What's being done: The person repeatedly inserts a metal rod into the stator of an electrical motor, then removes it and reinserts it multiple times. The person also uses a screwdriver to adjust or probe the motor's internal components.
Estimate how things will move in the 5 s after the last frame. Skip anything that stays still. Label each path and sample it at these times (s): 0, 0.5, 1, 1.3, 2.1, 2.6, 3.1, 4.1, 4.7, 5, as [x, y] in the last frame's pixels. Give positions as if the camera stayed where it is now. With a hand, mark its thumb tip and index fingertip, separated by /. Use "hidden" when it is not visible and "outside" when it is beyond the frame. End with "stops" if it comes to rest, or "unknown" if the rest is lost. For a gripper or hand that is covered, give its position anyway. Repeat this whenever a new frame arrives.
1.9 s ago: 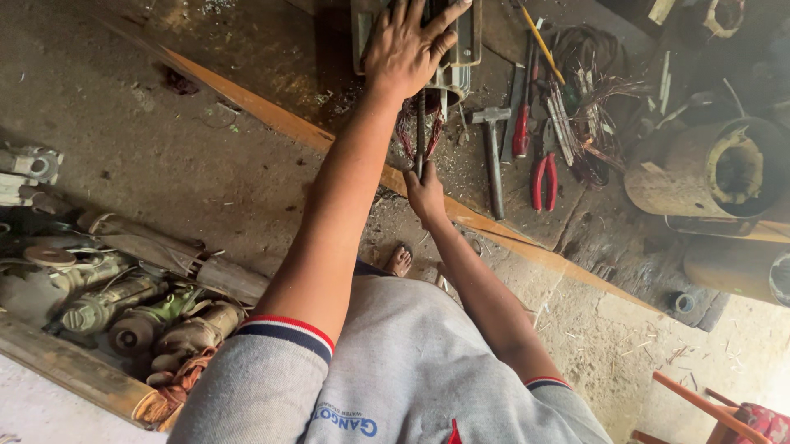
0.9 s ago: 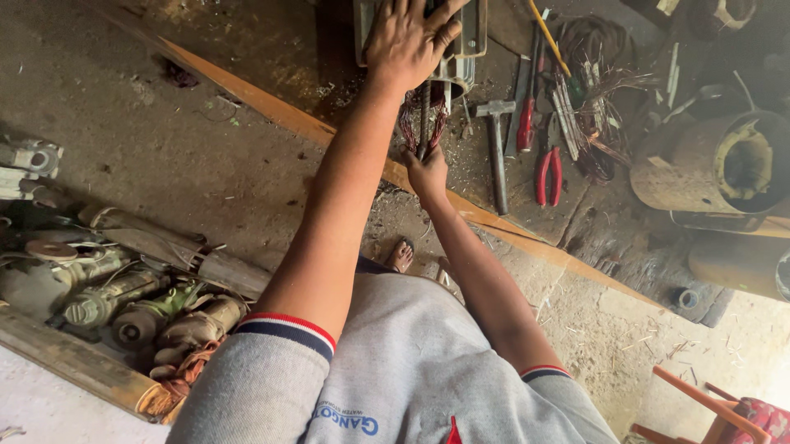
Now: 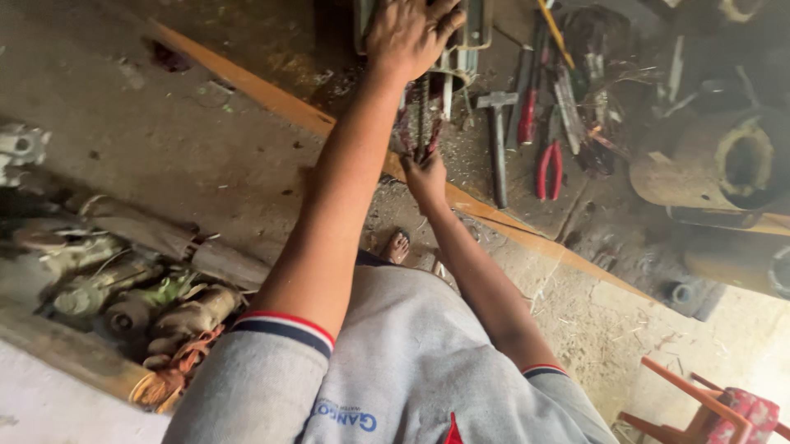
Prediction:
finned metal motor stator housing: [432, 22] [427, 19] [427, 15] [426, 13] [433, 32] [433, 32] [433, 32] [424, 22] [417, 38] [417, 38]
forked metal rod: [425, 113] [420, 111] [422, 114] [421, 112] [432, 133] stops
copper wire coil with white sleeves: [423, 141] [419, 141] [420, 148] [418, 153] [425, 157] [425, 160] [425, 163] [447, 172] [449, 188] [438, 180]
left hand: [458, 22]/outside [453, 21]/outside [454, 19]/outside [456, 17]/outside [426, 57]/[409, 13] [416, 103]/[411, 130] [411, 108]/[408, 131] [465, 23]/outside [418, 85]/[399, 77] [405, 96]/[411, 105]
right hand: [404, 156]/[414, 155] [399, 159]/[410, 160] [398, 163]/[408, 169] [393, 165]/[404, 173] [434, 156]/[418, 167] [445, 110]/[453, 113] [439, 124]/[445, 130] [473, 154]/[457, 170] [480, 165]/[470, 164] [435, 73]/[454, 28]

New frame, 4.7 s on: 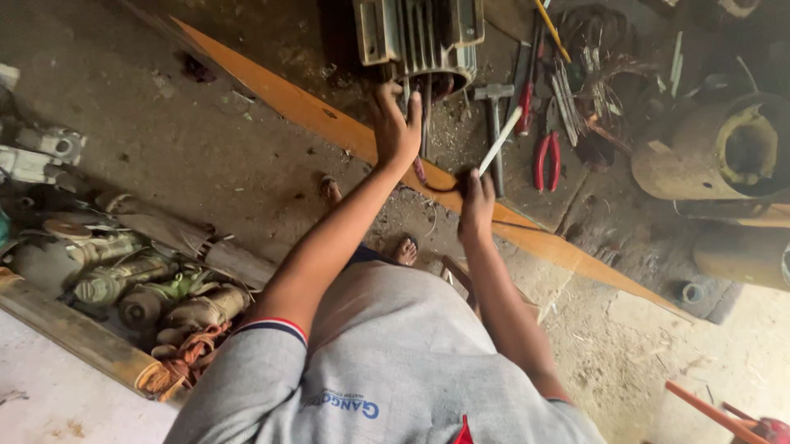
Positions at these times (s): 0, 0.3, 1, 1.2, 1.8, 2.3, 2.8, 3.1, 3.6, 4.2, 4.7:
finned metal motor stator housing: [420, 35] [420, 35] [431, 33] [428, 43] [430, 42] [430, 42] [430, 42] [430, 42] [445, 36] [431, 38] [449, 24]
copper wire coil with white sleeves: [444, 185] [436, 180] [401, 245] [380, 252] [239, 140] [248, 21] [235, 29] [250, 38] stops
red-handled screwdriver: [527, 94] [527, 94] [527, 94] [527, 94] [527, 94] [527, 94] [527, 94] [527, 94] [548, 126] [508, 192] [493, 188]
left hand: [417, 86]/[399, 79] [408, 98]/[413, 107] [428, 192]/[430, 204] [379, 194]/[384, 212] [217, 94]/[236, 95] [312, 39]/[310, 3] [287, 66]/[292, 50] [328, 39]/[330, 26] [473, 96]/[479, 18] [452, 95]/[484, 21] [437, 77]/[503, 25]
right hand: [479, 164]/[470, 164] [429, 73]/[445, 29] [391, 58]/[395, 23] [382, 88]/[386, 38] [501, 240]/[503, 230] [442, 225]/[450, 211] [466, 205]/[473, 194] [537, 152]/[558, 136] [556, 143]/[540, 149] [499, 213]/[507, 199] [491, 215]/[500, 186]

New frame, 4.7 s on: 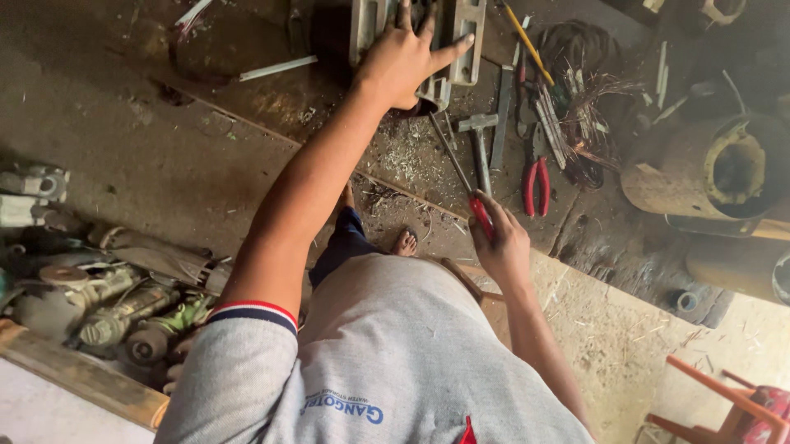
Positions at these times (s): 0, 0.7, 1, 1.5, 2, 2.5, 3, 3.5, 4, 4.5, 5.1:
finned metal motor stator housing: [417, 37] [416, 43] [411, 50] [423, 37] [446, 43] [450, 105] [418, 102] [380, 46] [386, 56] [408, 62] [400, 65]
red-handled screwdriver: [472, 197] [466, 160] [484, 129] [491, 146] [507, 99] [519, 147] [488, 96] outside [452, 34] [477, 116] [456, 89]
left hand: [410, 90]/[468, 35] [413, 100]/[463, 34] [407, 102]/[457, 42] [375, 75]/[376, 43] [425, 96]/[417, 88] [447, 169]/[441, 157] [412, 81]/[402, 102] outside outside outside/[376, 2] outside/[366, 10]
right hand: [475, 221]/[481, 192] [476, 180]/[477, 160] [494, 143]/[493, 129] [458, 175]/[479, 163] [461, 121]/[491, 114] [481, 174]/[497, 168] [474, 143]/[498, 126] outside [463, 90]/[482, 54] [514, 187]/[502, 149] [511, 152]/[497, 119]

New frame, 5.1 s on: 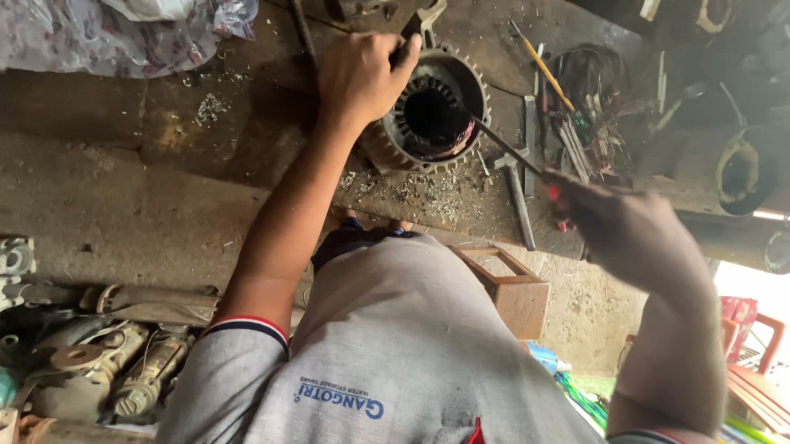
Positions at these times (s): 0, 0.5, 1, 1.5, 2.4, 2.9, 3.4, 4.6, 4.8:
finned metal motor stator housing: [422, 109] [418, 107] [407, 116] [399, 109] hidden hidden hidden [409, 172] [391, 138]
red-handled screwdriver: [537, 173] [547, 168] [499, 201] [428, 91] [489, 103] hidden hidden [484, 122] [484, 122]
left hand: [415, 34]/[390, 65] [411, 37]/[385, 69] [405, 42]/[382, 68] [386, 37]/[359, 67] unknown
right hand: [560, 199]/[541, 167] [583, 186]/[563, 171] [536, 223]/[503, 193] [434, 108]/[422, 69] [493, 117]/[502, 105] unknown

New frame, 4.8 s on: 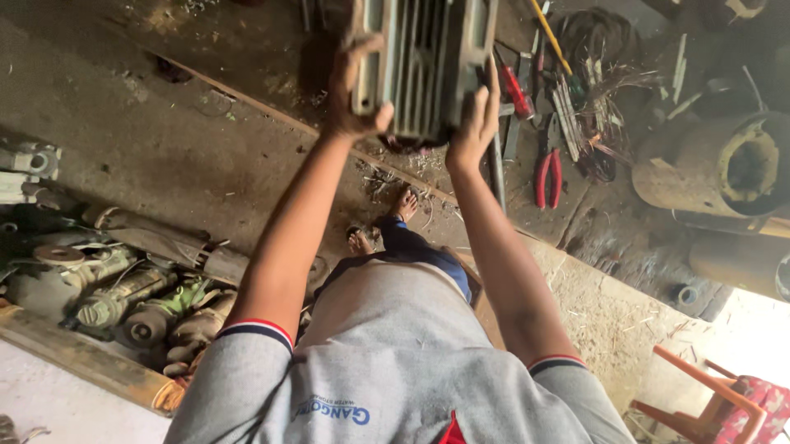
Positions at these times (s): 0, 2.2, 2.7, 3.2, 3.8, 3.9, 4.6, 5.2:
finned metal motor stator housing: [422, 64] [405, 64] stops
right hand: [484, 90]/[491, 60] [460, 15]/[469, 18] [461, 10]/[470, 11] [463, 12]/[474, 11] [466, 11]/[473, 7] [465, 10]/[473, 7] [464, 12]/[475, 13] [465, 14]/[478, 17]

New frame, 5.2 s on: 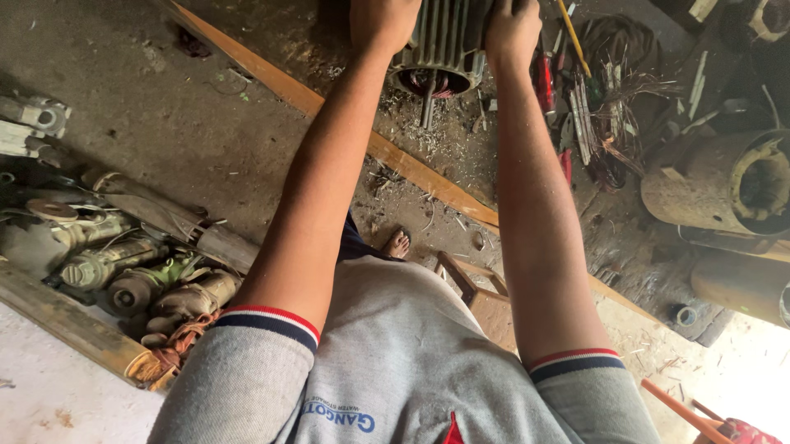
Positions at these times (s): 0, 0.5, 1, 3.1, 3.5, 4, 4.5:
forked metal rod: [428, 101] [428, 101] [428, 101] [428, 101] [428, 101] [434, 122] [437, 126]
copper wire coil with white sleeves: [432, 89] [432, 89] [432, 89] [432, 89] [432, 89] [445, 147] [449, 157]
left hand: outside outside outside outside/[389, 0] outside stops
right hand: outside outside/[517, 1] outside outside [420, 157]/[424, 162] [408, 146]/[418, 140] [406, 152]/[418, 151]

